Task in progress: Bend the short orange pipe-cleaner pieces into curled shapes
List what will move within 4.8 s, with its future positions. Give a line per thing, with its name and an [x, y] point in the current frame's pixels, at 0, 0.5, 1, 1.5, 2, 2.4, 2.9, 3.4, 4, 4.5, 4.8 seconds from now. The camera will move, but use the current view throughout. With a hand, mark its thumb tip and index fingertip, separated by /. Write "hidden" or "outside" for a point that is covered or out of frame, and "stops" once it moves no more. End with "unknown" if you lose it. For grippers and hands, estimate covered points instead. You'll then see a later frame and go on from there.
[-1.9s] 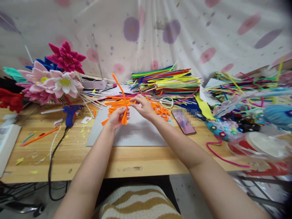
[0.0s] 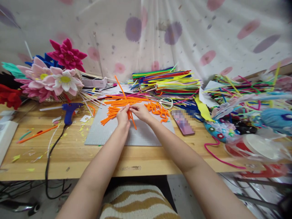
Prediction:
orange pipe-cleaner bundle: [129, 109] [132, 108] [132, 112] [133, 111] [129, 111] [127, 108] [130, 113] [134, 115] stops
left hand: [130, 105]/[129, 106] [127, 103]/[128, 100] [132, 110]/[132, 109] [132, 117]/[133, 110] [129, 109]/[128, 112] [126, 103]/[123, 106] [130, 109]/[127, 110] [134, 109]/[134, 110] [133, 109]/[133, 111] [132, 106]/[132, 108] [133, 107]/[131, 110]
right hand: [130, 110]/[129, 112] [134, 110]/[135, 113] [132, 108]/[130, 109] [133, 109]/[131, 113] [130, 111]/[130, 115] [128, 110]/[128, 114] [129, 114]/[130, 120] [133, 115]/[135, 120] [132, 114]/[133, 118] stops

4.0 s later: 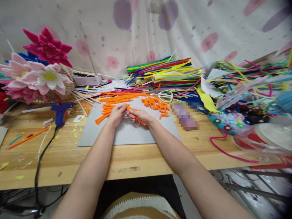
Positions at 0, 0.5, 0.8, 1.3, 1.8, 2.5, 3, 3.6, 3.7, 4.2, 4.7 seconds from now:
orange pipe-cleaner bundle: [130, 111] [129, 109] [129, 111] [131, 108] [134, 115] [136, 112] [133, 115] stops
left hand: [128, 104]/[129, 107] [127, 102]/[128, 104] [127, 102]/[127, 106] [131, 104]/[133, 105] [135, 110]/[135, 112] [138, 110]/[138, 111] [133, 107]/[131, 107] [134, 110]/[132, 109] [134, 110]/[133, 109] stops
right hand: [127, 110]/[129, 114] [127, 108]/[128, 112] [127, 108]/[127, 113] [130, 110]/[132, 113] [133, 107]/[132, 109] [135, 107]/[136, 108] [131, 111]/[133, 111] [133, 113]/[135, 109] [133, 113]/[135, 109] stops

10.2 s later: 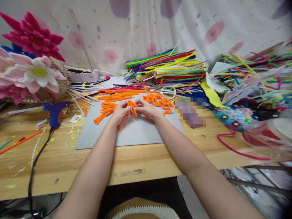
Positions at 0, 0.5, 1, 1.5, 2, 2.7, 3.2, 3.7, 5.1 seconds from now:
orange pipe-cleaner bundle: [132, 108] [133, 109] [133, 110] [133, 109] [132, 109] [130, 108] [130, 108] [136, 109] [138, 107]
left hand: [133, 108]/[132, 106] [133, 107]/[133, 107] [135, 105]/[131, 109] [135, 107]/[135, 108] [134, 108]/[135, 105] [133, 105]/[133, 104] [130, 99]/[132, 100] [136, 106]/[140, 106] [140, 108]/[139, 109]
right hand: [133, 110]/[135, 105] [134, 110]/[135, 104] [134, 110]/[134, 106] [134, 110]/[135, 105] [134, 110]/[135, 105] [133, 110]/[135, 105] [129, 110]/[133, 115] [137, 100]/[138, 103] [136, 105]/[137, 107]

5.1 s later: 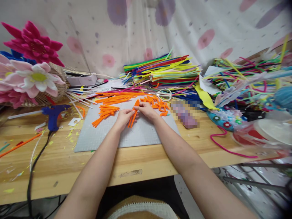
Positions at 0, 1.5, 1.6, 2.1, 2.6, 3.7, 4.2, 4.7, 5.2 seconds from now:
right hand: [134, 107]/[134, 109] [131, 108]/[132, 111] [131, 108]/[132, 110] [140, 99]/[136, 101] [140, 99]/[139, 101] [134, 111]/[134, 111] [135, 112]/[136, 112] [133, 109]/[137, 110] [135, 109]/[136, 110]

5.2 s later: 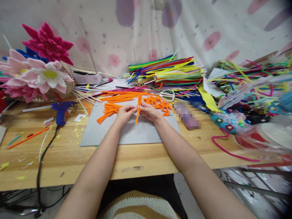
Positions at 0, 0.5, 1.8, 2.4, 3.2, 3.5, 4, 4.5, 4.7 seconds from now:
orange pipe-cleaner bundle: [139, 106] [140, 104] [133, 104] [134, 106] [138, 106] stops

